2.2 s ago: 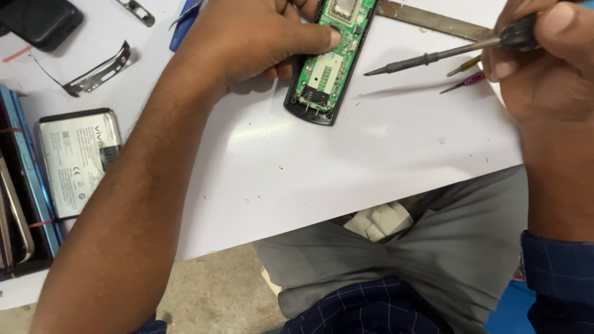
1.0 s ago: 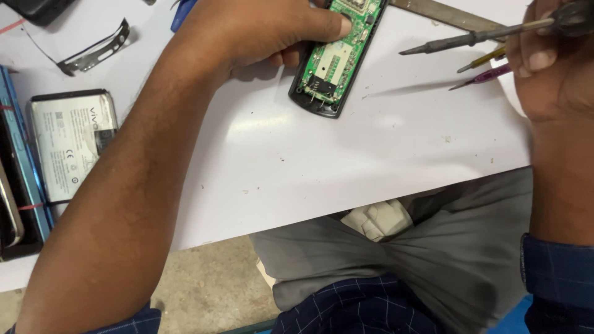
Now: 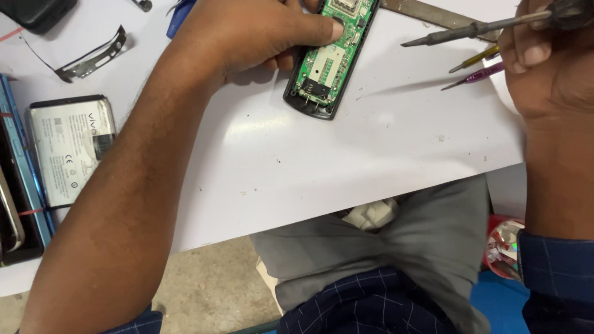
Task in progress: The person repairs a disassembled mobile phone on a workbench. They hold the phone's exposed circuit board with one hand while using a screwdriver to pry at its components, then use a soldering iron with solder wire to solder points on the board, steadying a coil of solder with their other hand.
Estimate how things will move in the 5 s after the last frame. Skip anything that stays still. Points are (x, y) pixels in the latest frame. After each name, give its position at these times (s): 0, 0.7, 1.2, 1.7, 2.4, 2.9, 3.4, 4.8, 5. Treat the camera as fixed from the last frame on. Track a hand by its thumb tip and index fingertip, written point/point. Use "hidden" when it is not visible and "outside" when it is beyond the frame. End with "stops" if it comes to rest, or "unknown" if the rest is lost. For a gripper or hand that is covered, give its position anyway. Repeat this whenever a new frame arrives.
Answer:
soldering iron with blue and yellow handle: (572, 14) (546, 15) (516, 44) (479, 71) (463, 83) (475, 54) outside outside outside
left hand: (332, 30)/(313, 27) outside/(302, 33) outside/(311, 8) outside/(314, 8) (331, 7)/(314, 12) (322, 4)/(312, 6) outside outside outside
right hand: outside/(553, 34) (580, 0)/(536, 30) (542, 42)/(514, 36) (489, 78)/(494, 58) (472, 97)/(486, 74) (478, 39)/(481, 25) (547, 13)/(545, 5) outside outside

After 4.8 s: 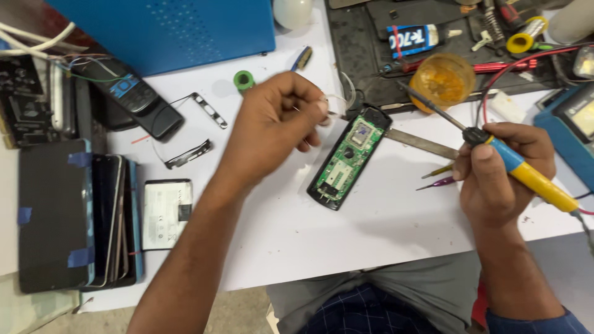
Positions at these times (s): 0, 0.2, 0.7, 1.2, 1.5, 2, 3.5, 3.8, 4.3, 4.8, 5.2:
soldering iron with blue and yellow handle: (477, 137) (510, 131) (481, 134) (518, 174) (523, 208) (512, 165) (491, 172) (485, 167) (474, 154) (432, 146) (438, 146)
small coil of white wire: (338, 100) (364, 129) (386, 168) (444, 171) (459, 158) (442, 151) (338, 134) (342, 150) (344, 170) (357, 180) (365, 182)
left hand: (321, 106)/(319, 105) (358, 126)/(356, 123) (407, 165)/(407, 159) (436, 183)/(445, 136) (476, 186)/(468, 149) (446, 166)/(443, 150) (357, 140)/(353, 135) (344, 138)/(343, 144) (371, 172)/(371, 173) (375, 188)/(376, 185) (385, 184)/(385, 181)
right hand: (489, 148)/(495, 138) (509, 162)/(522, 129) (439, 165)/(476, 138) (477, 152)/(478, 149) (482, 149)/(474, 161) (471, 150)/(478, 149) (521, 209)/(513, 156) (506, 199)/(506, 156) (447, 188)/(469, 152) (396, 182)/(423, 156) (403, 178)/(426, 158)

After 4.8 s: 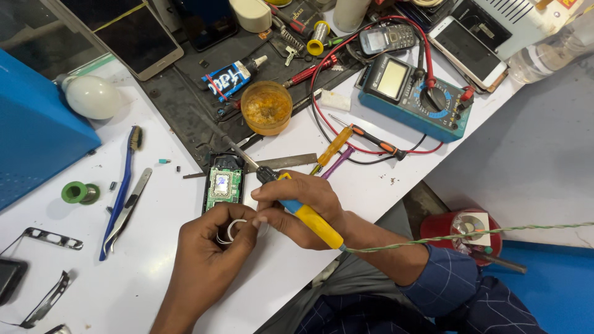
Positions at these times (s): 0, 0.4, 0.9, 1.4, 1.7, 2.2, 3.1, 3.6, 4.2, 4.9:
soldering iron with blue and yellow handle: (267, 176) (272, 174) (274, 178) (277, 182) (294, 174) (320, 163) (339, 169) (339, 185) (356, 161) (355, 161)
small coil of white wire: (233, 231) (238, 231) (237, 231) (233, 236) (234, 233) (183, 216) (176, 217) (190, 216) (186, 214) (35, 227)
left hand: (254, 229)/(256, 223) (255, 223)/(256, 220) (250, 225)/(254, 227) (260, 227)/(261, 229) (257, 225)/(256, 226) (203, 205)/(204, 208) (197, 199)/(197, 206) (209, 205)/(208, 204) (202, 203)/(201, 202) (45, 193)/(48, 197)
right hand: (259, 219)/(259, 192) (262, 214)/(263, 192) (262, 216)/(268, 201) (265, 216)/(270, 203) (277, 207)/(288, 191) (325, 203)/(329, 162) (350, 174)/(348, 163) (344, 192)/(353, 176) (367, 170)/(370, 159) (369, 165)/(366, 162)

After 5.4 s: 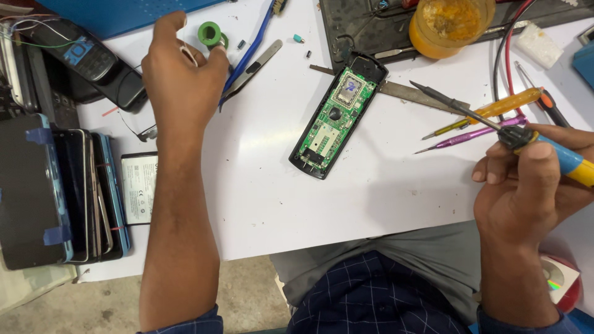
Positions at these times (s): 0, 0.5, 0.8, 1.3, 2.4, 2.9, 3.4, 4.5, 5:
soldering iron with blue and yellow handle: (515, 138) (503, 145) (498, 145) (486, 139) (482, 138) (484, 141) (484, 137) stops
small coil of white wire: (188, 56) (263, 84) (304, 114) (306, 117) stops
green solder wire spool: (213, 37) (294, 64) (331, 96) (337, 99) stops
left hand: (213, 48)/(190, 20) (303, 65)/(299, 75) (350, 109)/(340, 110) (353, 114)/(343, 113) (354, 114)/(344, 113) (353, 115)/(344, 114) stops
right hand: (541, 150)/(532, 146) (538, 153)/(522, 154) (545, 151)/(504, 164) (538, 148)/(491, 163) (534, 148)/(486, 160) (536, 146)/(492, 155) (533, 146)/(488, 155) (536, 138)/(486, 153) (537, 138)/(485, 156)

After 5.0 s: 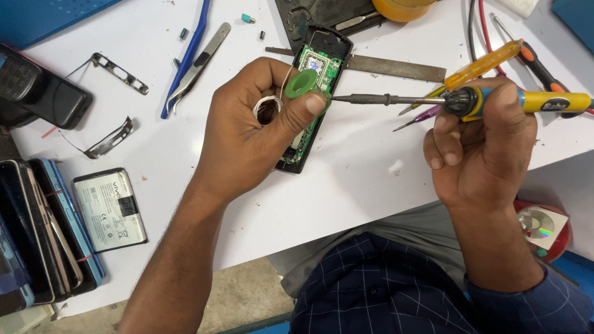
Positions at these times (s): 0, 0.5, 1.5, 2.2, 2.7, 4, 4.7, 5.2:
soldering iron with blue and yellow handle: (461, 101) (461, 102) (475, 101) (478, 100) (484, 96) (486, 115) (489, 125) (500, 139)
small coil of white wire: (267, 109) (267, 110) (196, 71) (215, 84) (251, 100) (272, 138) stops
green solder wire spool: (301, 83) (302, 84) (224, 55) (220, 57) (217, 59) hidden hidden hidden
left hand: (318, 102)/(309, 98) (321, 101)/(310, 97) (235, 66)/(213, 50) (240, 53)/(242, 65) (279, 94)/(273, 94) (284, 135)/(281, 144) stops
right hand: (519, 96)/(467, 123) (516, 100)/(468, 122) (529, 102)/(481, 122) (529, 104)/(483, 123) (536, 112)/(486, 120) (508, 166)/(493, 163) (518, 169)/(500, 173) (497, 175)/(483, 168)

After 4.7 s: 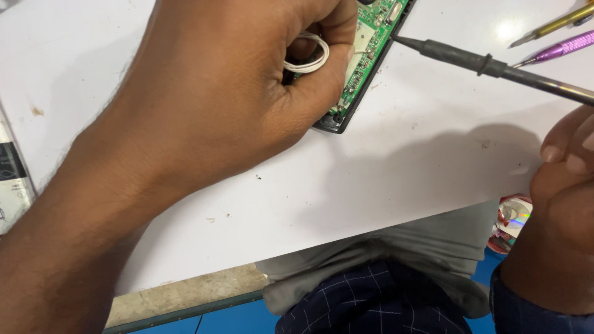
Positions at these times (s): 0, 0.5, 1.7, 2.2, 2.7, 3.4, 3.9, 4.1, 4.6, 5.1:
soldering iron with blue and yellow handle: (571, 93) (585, 113) (577, 125) (577, 129) (571, 138) (568, 149) (561, 156) (578, 151) (577, 46) outside
left hand: (331, 50)/(321, 66) (334, 49)/(320, 66) (334, 53)/(327, 54) (340, 53)/(332, 58) (335, 58)/(329, 63) (334, 52)/(330, 58) (341, 54)/(334, 60) (341, 50)/(328, 57) (348, 42)/(335, 57) (352, 43)/(336, 50)
right hand: outside/(570, 159) (569, 160)/(548, 150) (581, 185)/(555, 155) (581, 181)/(555, 157) (582, 185)/(557, 165) (586, 190)/(559, 172) (584, 191)/(557, 176) (584, 191)/(556, 176) outside/(565, 162) outside/(565, 134)

